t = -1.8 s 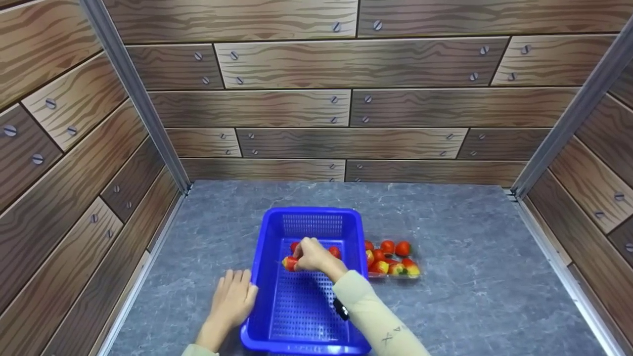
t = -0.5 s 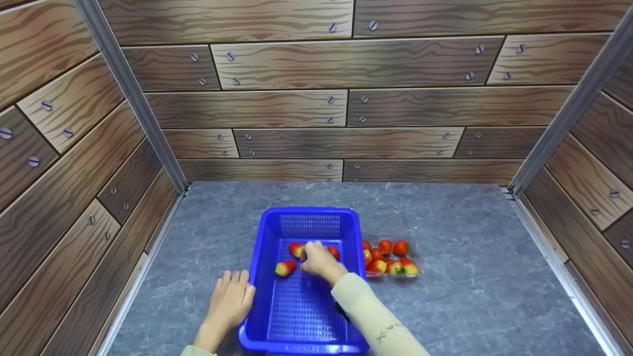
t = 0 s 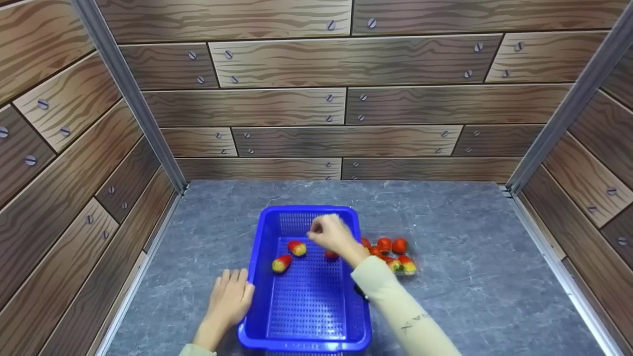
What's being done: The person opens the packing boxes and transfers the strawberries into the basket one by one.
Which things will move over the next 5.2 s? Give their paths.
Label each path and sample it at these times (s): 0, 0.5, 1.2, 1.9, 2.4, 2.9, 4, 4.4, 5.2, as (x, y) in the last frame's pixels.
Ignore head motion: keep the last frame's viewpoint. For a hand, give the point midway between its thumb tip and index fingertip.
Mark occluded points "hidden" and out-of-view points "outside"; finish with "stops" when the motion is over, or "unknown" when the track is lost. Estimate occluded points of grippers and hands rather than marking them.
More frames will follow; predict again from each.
red strawberry: (375, 252) (375, 252) (375, 252) (374, 254) (376, 253) (379, 245) (355, 228) (334, 233) (324, 265)
right hand: (321, 237) (370, 222) (387, 248) (383, 256) (383, 257) (385, 249) (362, 233) (343, 239) (334, 271)

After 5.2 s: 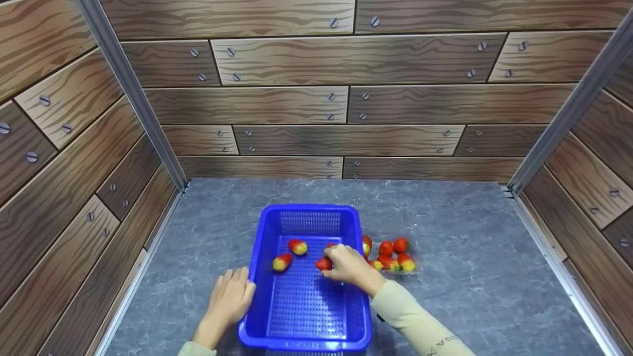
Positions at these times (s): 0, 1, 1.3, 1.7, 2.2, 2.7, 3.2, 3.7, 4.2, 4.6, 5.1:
red strawberry: (324, 264) (325, 275) (324, 275) (325, 277) (326, 285) stops
right hand: (335, 270) (337, 279) (337, 279) (335, 278) (348, 241) (377, 245) (373, 254) (378, 255) (383, 257) (381, 257) (379, 252)

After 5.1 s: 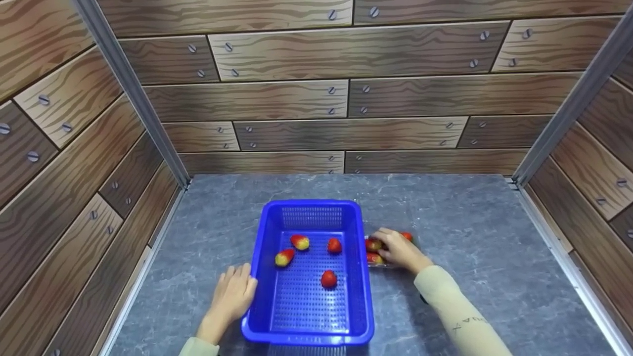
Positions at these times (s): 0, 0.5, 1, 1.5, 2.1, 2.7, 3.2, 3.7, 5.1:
red and yellow strawberry: (374, 244) (381, 233) (361, 218) (318, 216) (303, 236) (296, 254) (300, 261) (298, 263) (298, 266)
right hand: (381, 247) (390, 235) (373, 222) (333, 221) (316, 239) (311, 256) (313, 261) (312, 259) (378, 225)

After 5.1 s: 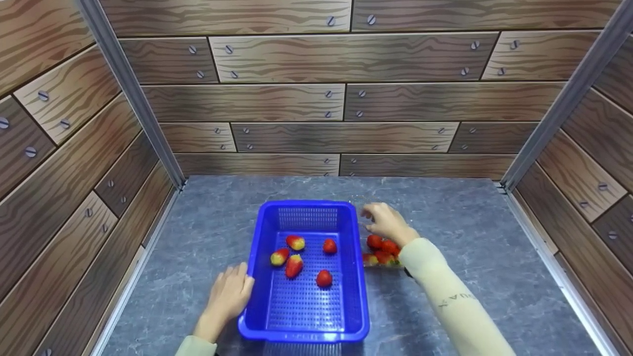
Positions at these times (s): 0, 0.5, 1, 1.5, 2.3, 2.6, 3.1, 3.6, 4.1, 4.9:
red strawberry: (375, 241) (375, 241) (373, 245) (373, 244) (376, 231) (372, 224) (346, 224) (324, 246) (311, 259) (315, 261)
right hand: (373, 225) (386, 241) (382, 247) (381, 248) (384, 236) (380, 229) (355, 228) (333, 248) (322, 261) (325, 263)

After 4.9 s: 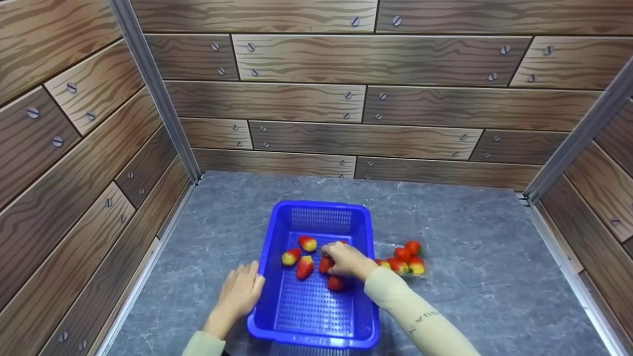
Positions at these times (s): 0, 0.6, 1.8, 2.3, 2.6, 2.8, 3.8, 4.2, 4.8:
red strawberry: (403, 254) (403, 254) (403, 254) (403, 254) (403, 254) (401, 253) (396, 254) (397, 249) (390, 236)
right hand: (336, 266) (335, 266) (368, 226) (396, 237) (403, 248) (405, 252) (402, 259) (402, 253) (393, 243)

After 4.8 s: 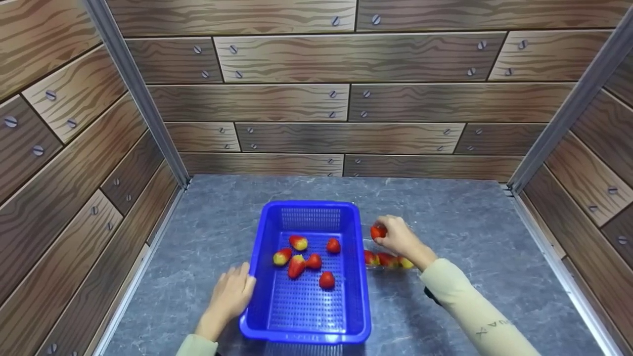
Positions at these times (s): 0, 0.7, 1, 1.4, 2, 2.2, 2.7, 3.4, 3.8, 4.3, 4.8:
red strawberry: (378, 231) (346, 238) (327, 255) (316, 277) (307, 294) (301, 294) (293, 290) (282, 292) (279, 294) (276, 301) (276, 301)
right hand: (382, 237) (351, 244) (334, 259) (325, 282) (318, 297) (314, 297) (307, 291) (295, 293) (291, 294) (297, 283) (314, 260)

